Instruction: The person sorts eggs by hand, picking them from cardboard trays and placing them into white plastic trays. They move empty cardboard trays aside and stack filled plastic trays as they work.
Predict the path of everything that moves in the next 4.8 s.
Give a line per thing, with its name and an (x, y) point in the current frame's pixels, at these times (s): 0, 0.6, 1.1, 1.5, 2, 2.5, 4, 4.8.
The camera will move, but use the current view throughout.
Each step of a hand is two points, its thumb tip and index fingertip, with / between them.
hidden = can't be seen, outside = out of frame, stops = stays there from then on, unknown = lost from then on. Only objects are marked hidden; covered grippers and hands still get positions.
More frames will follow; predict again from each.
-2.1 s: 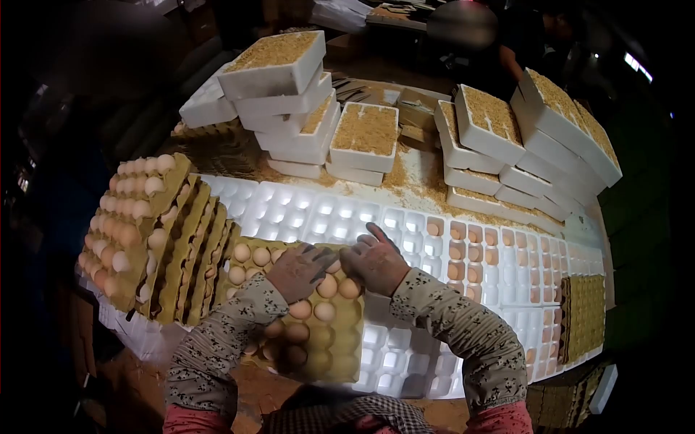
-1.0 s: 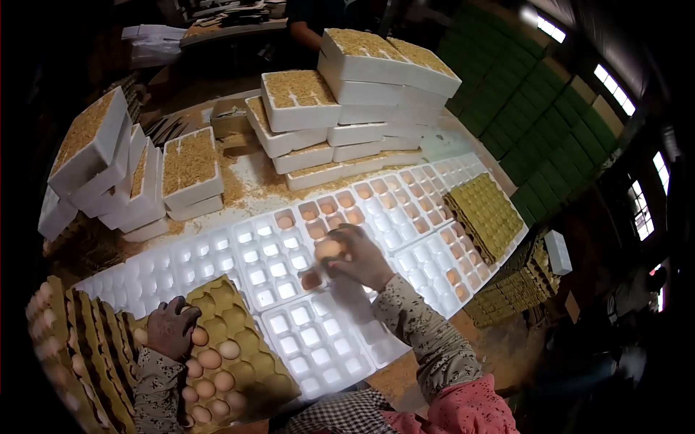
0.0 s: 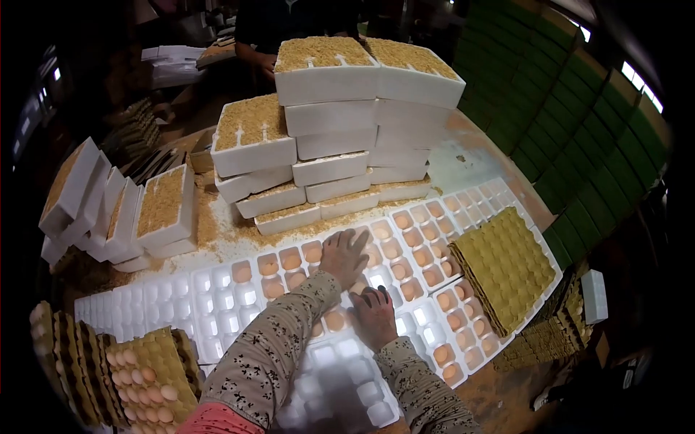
handful of brown eggs: hidden (100, 368) (114, 365) (109, 368) (117, 362) (331, 355) hidden hidden
handful of brown eggs: hidden (145, 390) (145, 390) (144, 395) (364, 307) (385, 284) hidden hidden
handful of brown eggs: hidden hidden hidden hidden hidden outside (140, 421) (340, 381)
handful of brown eggs: hidden hidden hidden hidden hidden hidden (114, 401) (254, 413)
left hand: (364, 259)/(360, 235) (178, 354)/(156, 325) (144, 382)/(140, 365) (119, 361)/(110, 335) (130, 365)/(120, 341) (347, 360)/(349, 340) (113, 399)/(114, 389) (256, 423)/(252, 401)
right hand: (349, 313)/(353, 294) (287, 341)/(273, 323) (140, 378)/(134, 359) (152, 401)/(144, 381) (354, 321)/(368, 293) (378, 289)/(377, 277) outside/(149, 416) (335, 386)/(339, 367)

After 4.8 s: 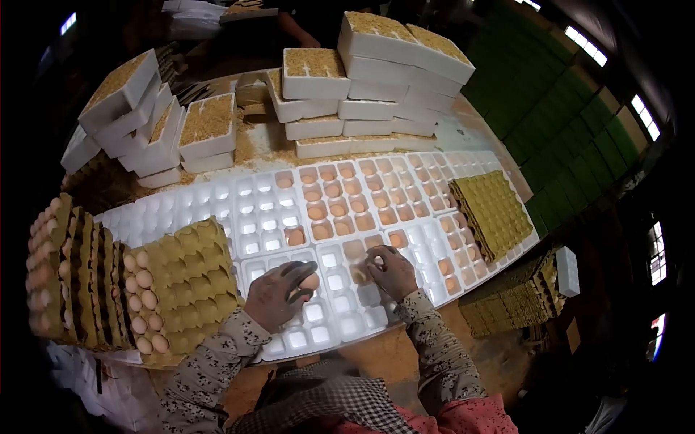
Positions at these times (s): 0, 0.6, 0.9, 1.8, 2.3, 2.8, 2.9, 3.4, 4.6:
handful of brown eggs: (375, 261) (352, 254) hidden hidden hidden hidden hidden hidden hidden
handful of brown eggs: (306, 281) (332, 275) (332, 275) hidden hidden hidden hidden hidden hidden
handful of brown eggs: hidden (144, 291) (144, 291) (145, 270) (336, 269) (447, 229) (435, 226) hidden hidden
handful of brown eggs: hidden (141, 338) (141, 338) (126, 320) (154, 335) (147, 304) (235, 279) (414, 230) hidden
left hand: (305, 295)/(308, 265) (274, 291)/(267, 259) (147, 360)/(134, 339) (127, 336)/(121, 314) (162, 358)/(155, 337) (155, 323)/(147, 297) (243, 305)/(234, 273) (426, 241)/(426, 229) (133, 314)/(131, 295)
right hand: (368, 270)/(371, 254) (340, 260)/(338, 249) (151, 304)/(142, 290) (144, 278)/(141, 260) (333, 290)/(344, 255) (436, 230)/(442, 221) (427, 227)/(431, 218) (450, 250)/(453, 236) (123, 246)/(123, 236)

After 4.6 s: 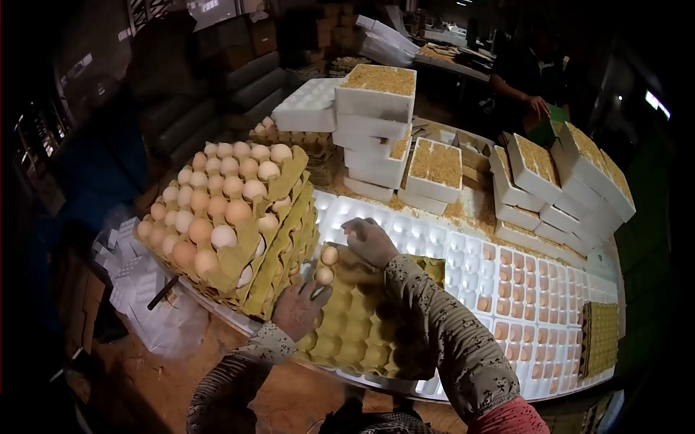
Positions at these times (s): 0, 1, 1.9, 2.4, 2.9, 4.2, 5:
yellow cardboard egg tray: (364, 315) (364, 315) (386, 311) (357, 282) (642, 278) (598, 341) (598, 341)
handful of brown eggs: (352, 230) (564, 354) hidden hidden hidden hidden hidden
handful of brown eggs: (325, 276) (472, 331) hidden hidden hidden hidden hidden
handful of brown eggs: hidden hidden hidden hidden (516, 397) (443, 350) (510, 339)
left hand: (313, 303)/(327, 287) (465, 342)/(475, 314) (482, 340)/(495, 316) (303, 283)/(303, 284) (610, 341)/(608, 324) (374, 362)/(385, 345) (387, 352)/(396, 330)
right hand: (346, 240)/(346, 229) (559, 356)/(563, 352) (546, 389)/(556, 375) (457, 348)/(468, 315) (602, 346)/(616, 329) (426, 360)/(434, 339) (468, 353)/(484, 330)

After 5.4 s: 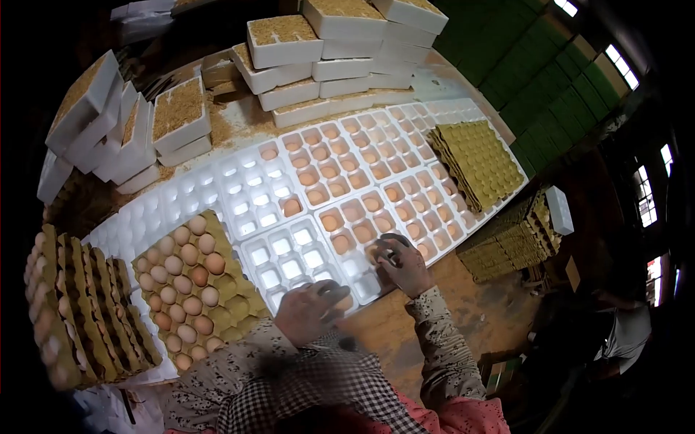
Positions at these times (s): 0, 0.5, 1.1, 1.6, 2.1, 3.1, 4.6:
handful of brown eggs: (384, 254) (323, 239) hidden hidden hidden hidden hidden
handful of brown eggs: (339, 301) (348, 282) hidden hidden hidden hidden hidden
handful of brown eggs: hidden (198, 235) (199, 234) (196, 221) (265, 153) hidden hidden
handful of brown eggs: hidden (187, 281) (176, 272) (178, 257) (236, 199) (236, 216) (236, 216)
handful of brown eggs: hidden hidden hidden hidden (171, 240) (143, 245) hidden
left hand: (336, 315)/(341, 293) (343, 299)/(347, 279) (196, 287)/(199, 269) (193, 265)/(187, 246) (252, 205)/(249, 193) (141, 246)/(139, 235) (185, 283)/(173, 261)
right hand: (378, 267)/(379, 247) (332, 241)/(323, 232) (212, 250)/(201, 230) (206, 228)/(199, 204) (254, 163)/(256, 153) (194, 290)/(192, 273) (217, 273)/(199, 260)

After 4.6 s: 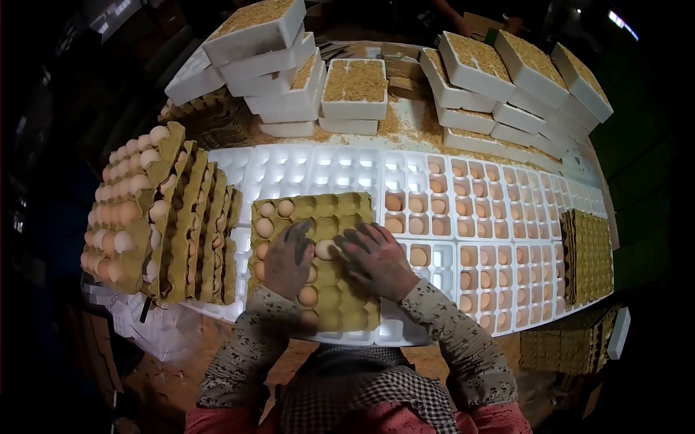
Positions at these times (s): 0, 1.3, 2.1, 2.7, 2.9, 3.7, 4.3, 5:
handful of brown eggs: (327, 250) (424, 282) hidden hidden hidden hidden hidden hidden
handful of brown eggs: hidden (280, 294) (279, 314) (277, 297) (285, 255) (427, 324) (444, 304) hidden
handful of brown eggs: hidden (260, 301) (256, 308) (250, 300) (250, 296) (391, 317) (387, 182) hidden
left hand: (323, 253)/(320, 228) (368, 309)/(378, 291) (252, 315)/(252, 297) (255, 305)/(257, 289) (259, 309)/(264, 294) (399, 337)/(403, 322) (400, 195)/(398, 175) (263, 223)/(261, 202)
right hand: (360, 259)/(351, 240) (421, 294)/(430, 270) (284, 304)/(276, 289) (279, 306)/(283, 276) (286, 276)/(285, 258) (415, 337)/(419, 313) (440, 315)/(438, 304) (294, 204)/(287, 190)

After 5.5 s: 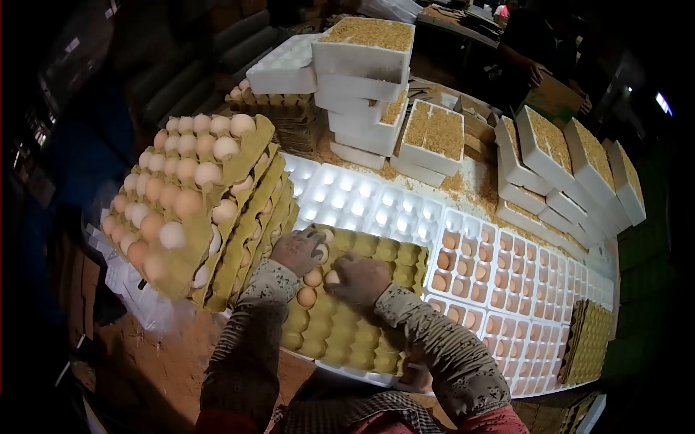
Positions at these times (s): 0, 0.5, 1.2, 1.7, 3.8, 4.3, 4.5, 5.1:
yellow cardboard egg tray: (353, 298) (353, 298) (353, 298) (353, 298) hidden hidden hidden (348, 282)
handful of brown eggs: (333, 279) (316, 256) (465, 215) (455, 219) hidden hidden hidden hidden
handful of brown eggs: (311, 284) (291, 293) (309, 288) (431, 216) hidden hidden hidden hidden
pale egg: (327, 235) (327, 235) (327, 235) (327, 235) hidden hidden (581, 417) hidden
left hand: (320, 257)/(322, 236) (287, 277)/(287, 265) (303, 310)/(307, 287) (439, 222)/(439, 212) unknown
right hand: (335, 287)/(344, 269) (314, 279)/(314, 271) (455, 217)/(464, 203) (447, 220)/(450, 210) unknown

